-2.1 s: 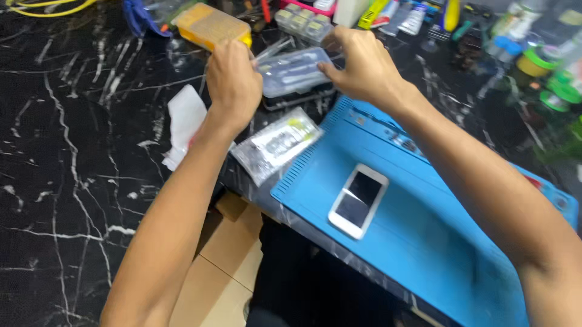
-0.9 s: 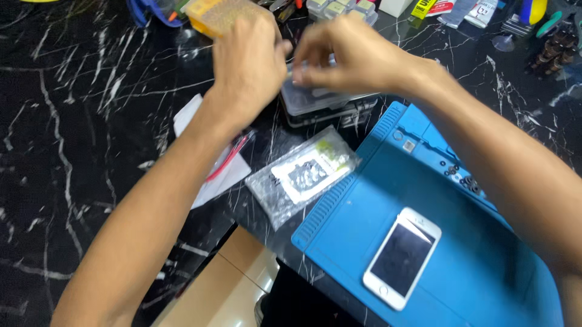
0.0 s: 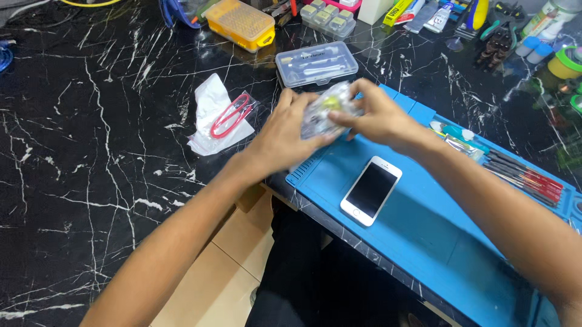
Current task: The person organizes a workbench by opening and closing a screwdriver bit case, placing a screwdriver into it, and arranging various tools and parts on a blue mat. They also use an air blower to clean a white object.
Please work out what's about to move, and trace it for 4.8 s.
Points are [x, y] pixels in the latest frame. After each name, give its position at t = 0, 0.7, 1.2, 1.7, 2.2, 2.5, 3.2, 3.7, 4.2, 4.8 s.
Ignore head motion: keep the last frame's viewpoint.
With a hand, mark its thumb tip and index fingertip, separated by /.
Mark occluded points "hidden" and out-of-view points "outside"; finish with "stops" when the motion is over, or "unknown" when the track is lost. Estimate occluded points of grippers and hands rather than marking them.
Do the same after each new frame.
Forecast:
stacked clear and black plastic cases: [316, 66] [326, 63] [277, 49] [245, 14] [244, 28] stops
bubble-wrapped phone part: [323, 116] [318, 127] [310, 134] [310, 134] [310, 134] [310, 134] [310, 134] [310, 134] [322, 125] [283, 60]
red cable in clear bag: [231, 115] [231, 115] [231, 115] [231, 115] [236, 113] [259, 108] [523, 142] [549, 196] [413, 122] [340, 82]
white cleaning cloth: [213, 116] [213, 116] [213, 116] [213, 116] [221, 137] [250, 143] [461, 193] [449, 218] [461, 228] [461, 228]
left hand: [324, 133]/[316, 99] [328, 97]/[317, 44] [259, 85]/[283, 14] [235, 69]/[213, 35] [232, 136]/[221, 101] [253, 132]/[248, 121] [441, 187]/[436, 180] [445, 209]/[467, 166] [325, 137]/[304, 100] [299, 84]/[276, 58]
right hand: [334, 116]/[345, 101] [345, 110]/[351, 103] [275, 85]/[293, 25] [234, 31]/outside [257, 92]/[256, 64] [267, 111]/[273, 90] [543, 129]/[541, 125] [567, 173]/[561, 170] [438, 106]/[437, 100] [354, 70]/[359, 63]

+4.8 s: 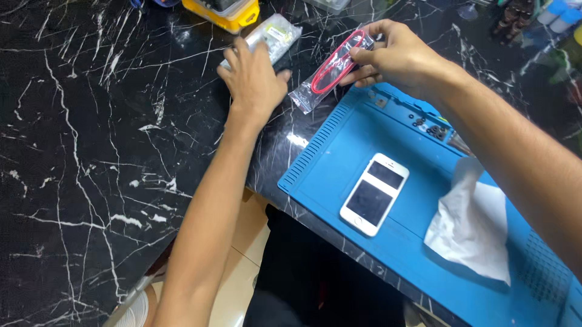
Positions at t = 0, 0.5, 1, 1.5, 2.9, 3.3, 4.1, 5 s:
bubble-wrapped phone part: [268, 41] [286, 38] [290, 92] [371, 146] [342, 147] stops
red cable in clear bag: [335, 66] [321, 68] [411, 150] [430, 211] [434, 205] stops
left hand: [288, 68]/[260, 38] [290, 62]/[283, 52] [305, 104]/[281, 63] [376, 175]/[363, 134] outside outside/[542, 307] outside [465, 292]/[464, 268]
right hand: [351, 51]/[357, 41] [341, 58]/[343, 49] [448, 130]/[437, 136] [451, 195]/[455, 176] outside outside outside [581, 323]/outside

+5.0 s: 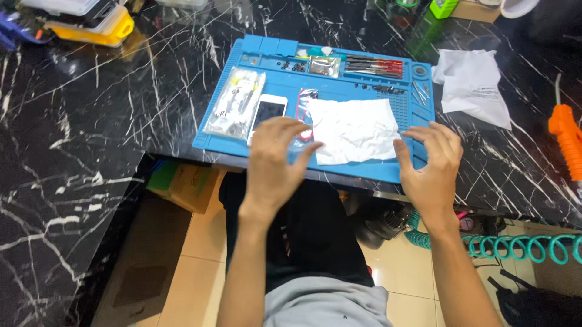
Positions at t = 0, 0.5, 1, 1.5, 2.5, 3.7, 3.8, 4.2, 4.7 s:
left hand: [323, 147]/[314, 131] [350, 161]/[342, 133] [327, 150]/[351, 139] [319, 127]/[326, 112] [288, 101]/[279, 85] [295, 103]/[269, 72] [292, 104]/[273, 72] [286, 105]/[286, 72] [317, 110]/[320, 92]
right hand: [394, 138]/[403, 136] [385, 139]/[392, 139] [389, 140]/[395, 136] [393, 139]/[397, 132] [392, 139]/[395, 138] [394, 139]/[396, 139] [394, 139]/[396, 139] [394, 139]/[396, 137] [408, 131]/[408, 129]

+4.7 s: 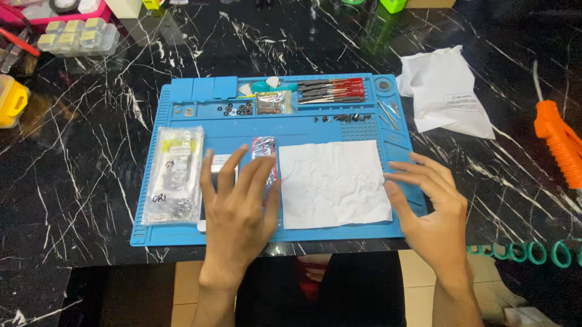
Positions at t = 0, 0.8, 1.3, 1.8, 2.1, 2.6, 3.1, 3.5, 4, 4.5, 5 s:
left hand: [273, 176]/[272, 158] [293, 195]/[290, 185] [408, 268]/[404, 202] [289, 154]/[287, 111] [257, 213]/[328, 147] [279, 149]/[261, 106] [296, 178]/[282, 153] [305, 189]/[289, 163] [304, 186]/[288, 165] [95, 291]/[68, 284] outside
right hand: [388, 181]/[387, 177] [462, 169]/[455, 153] [369, 163]/[310, 161] [381, 221]/[337, 151] [353, 173]/[360, 117] [391, 207]/[349, 164] [425, 160]/[429, 145] [404, 168]/[409, 151] [404, 166]/[409, 152] [299, 211]/[301, 199] outside

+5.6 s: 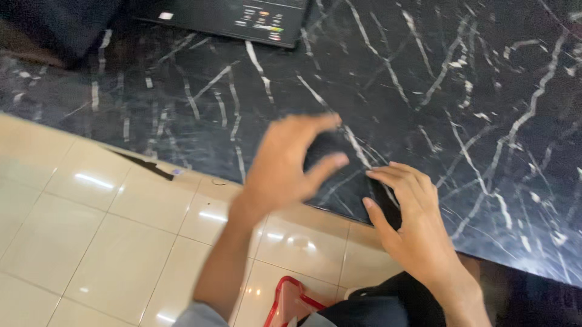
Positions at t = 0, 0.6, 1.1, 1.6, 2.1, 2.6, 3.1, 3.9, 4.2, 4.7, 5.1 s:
left hand: [340, 155]/[334, 120] outside outside outside [225, 61]/[226, 54] outside outside outside outside outside outside
right hand: [369, 203]/[371, 174] [289, 136]/[288, 98] [266, 72]/[280, 33] [258, 76]/[270, 31] [490, 169]/[492, 173] outside outside outside outside outside outside

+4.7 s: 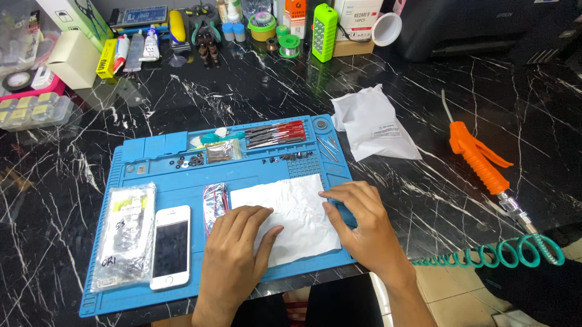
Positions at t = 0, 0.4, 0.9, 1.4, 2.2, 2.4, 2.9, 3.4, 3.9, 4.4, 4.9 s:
white charger adapter: hidden hidden outside outside outside outside [431, 22] [415, 84] [433, 59] [426, 70] [428, 69]
orange air blower gun: [478, 157] [478, 157] [478, 157] [478, 157] [478, 157] [478, 157] [478, 157] [456, 151] [528, 184] [548, 201] [543, 192]
left hand: [280, 227]/[270, 212] [287, 226]/[280, 209] [426, 95]/[431, 49] outside outside outside [499, 0]/outside [460, 75]/[438, 69] [465, 45]/[462, 48] [458, 55]/[458, 60] [474, 66]/[456, 50]
right hand: [324, 206]/[321, 196] [341, 203]/[337, 187] [487, 77]/[482, 70] [525, 42]/[524, 39] [523, 52]/[522, 54] [513, 57]/[514, 58] [511, 64]/[507, 87] [449, 176]/[476, 157] [521, 197]/[510, 216] [565, 212]/[521, 235] [552, 201]/[527, 231]

